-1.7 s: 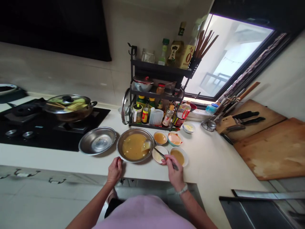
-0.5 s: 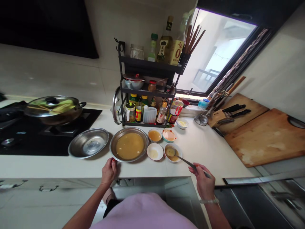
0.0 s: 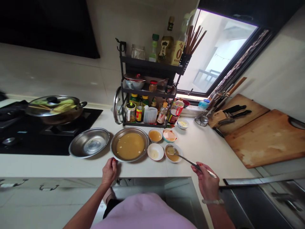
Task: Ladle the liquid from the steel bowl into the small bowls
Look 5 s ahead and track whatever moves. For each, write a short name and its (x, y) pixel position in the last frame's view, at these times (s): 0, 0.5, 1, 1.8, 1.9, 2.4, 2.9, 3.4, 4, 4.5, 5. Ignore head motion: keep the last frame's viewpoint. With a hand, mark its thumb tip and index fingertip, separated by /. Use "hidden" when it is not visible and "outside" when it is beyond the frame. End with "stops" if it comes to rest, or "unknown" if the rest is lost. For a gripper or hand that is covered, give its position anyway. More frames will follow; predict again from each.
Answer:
steel ladle: (188, 161) (161, 151) (171, 152) (188, 162) (189, 162) (186, 159) (156, 151) (180, 157) (186, 162) (189, 162) (169, 152)
right hand: (199, 162)/(199, 164) (171, 153)/(170, 153) (177, 162)/(174, 158) (198, 164)/(197, 164) (199, 164)/(198, 164) (198, 161)/(197, 162) (164, 155)/(162, 154) (185, 163)/(183, 161) (196, 164)/(195, 165) (200, 163)/(200, 165) (180, 153)/(179, 154)

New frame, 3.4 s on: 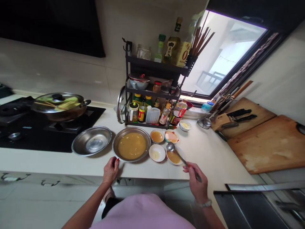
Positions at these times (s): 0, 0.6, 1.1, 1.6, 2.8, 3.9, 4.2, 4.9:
steel ladle: (183, 160) (189, 165) (191, 165) (172, 154) (185, 167) (184, 160) (165, 152) (182, 159)
right hand: (188, 166)/(186, 164) (199, 167)/(198, 168) (203, 167)/(203, 169) (183, 156)/(182, 157) (193, 170)/(191, 170) (197, 162)/(196, 164) (176, 153)/(174, 154) (188, 166)/(185, 163)

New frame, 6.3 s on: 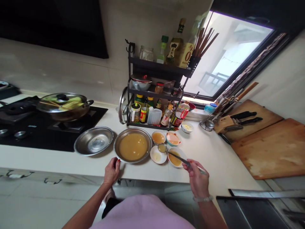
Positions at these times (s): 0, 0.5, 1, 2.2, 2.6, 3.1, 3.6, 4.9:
steel ladle: (178, 158) (158, 153) (186, 166) (161, 154) (175, 157) (188, 169) stops
right hand: (190, 160)/(188, 160) (167, 165)/(161, 162) (192, 174)/(189, 172) (173, 157)/(170, 157) (180, 169)/(176, 165) (196, 174)/(195, 174) (204, 171)/(204, 172) (195, 175)/(192, 173)

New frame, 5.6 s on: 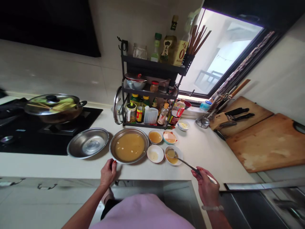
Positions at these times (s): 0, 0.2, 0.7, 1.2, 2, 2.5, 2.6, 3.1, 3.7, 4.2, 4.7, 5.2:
steel ladle: (188, 164) (183, 160) (153, 154) (185, 163) (186, 164) (160, 152) (154, 155) (182, 162) (186, 165) (179, 158) (153, 156) (186, 167)
right hand: (199, 168)/(199, 169) (196, 163)/(195, 164) (160, 160)/(157, 159) (189, 171)/(188, 168) (198, 167)/(197, 168) (170, 156)/(167, 155) (163, 159)/(159, 157) (188, 172)/(185, 169) (197, 168)/(196, 169) (191, 161)/(189, 161) (161, 167)/(155, 164) (190, 174)/(189, 172)

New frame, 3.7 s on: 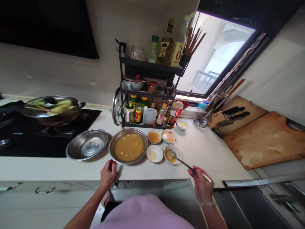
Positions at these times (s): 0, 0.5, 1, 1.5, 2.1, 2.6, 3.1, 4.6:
steel ladle: (185, 163) (178, 157) (153, 155) (185, 165) (185, 165) (165, 153) (171, 156) (156, 155)
right hand: (196, 166)/(195, 167) (189, 159)/(188, 159) (160, 166)/(155, 163) (189, 172)/(188, 170) (197, 168)/(197, 169) (175, 155)/(173, 155) (178, 167)/(173, 163) (163, 161)/(160, 159)

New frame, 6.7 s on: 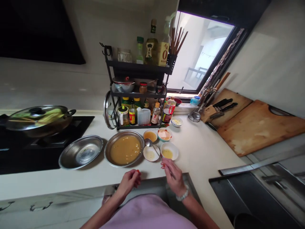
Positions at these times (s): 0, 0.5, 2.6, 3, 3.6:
steel ladle: (158, 154) (181, 161) (152, 148) (172, 151) (187, 166)
left hand: (140, 170)/(140, 175) (168, 156)/(166, 153) unknown
right hand: (166, 167)/(161, 163) (186, 171)/(182, 167) (161, 153)/(157, 152) (180, 162)/(174, 158) (196, 177)/(191, 174)

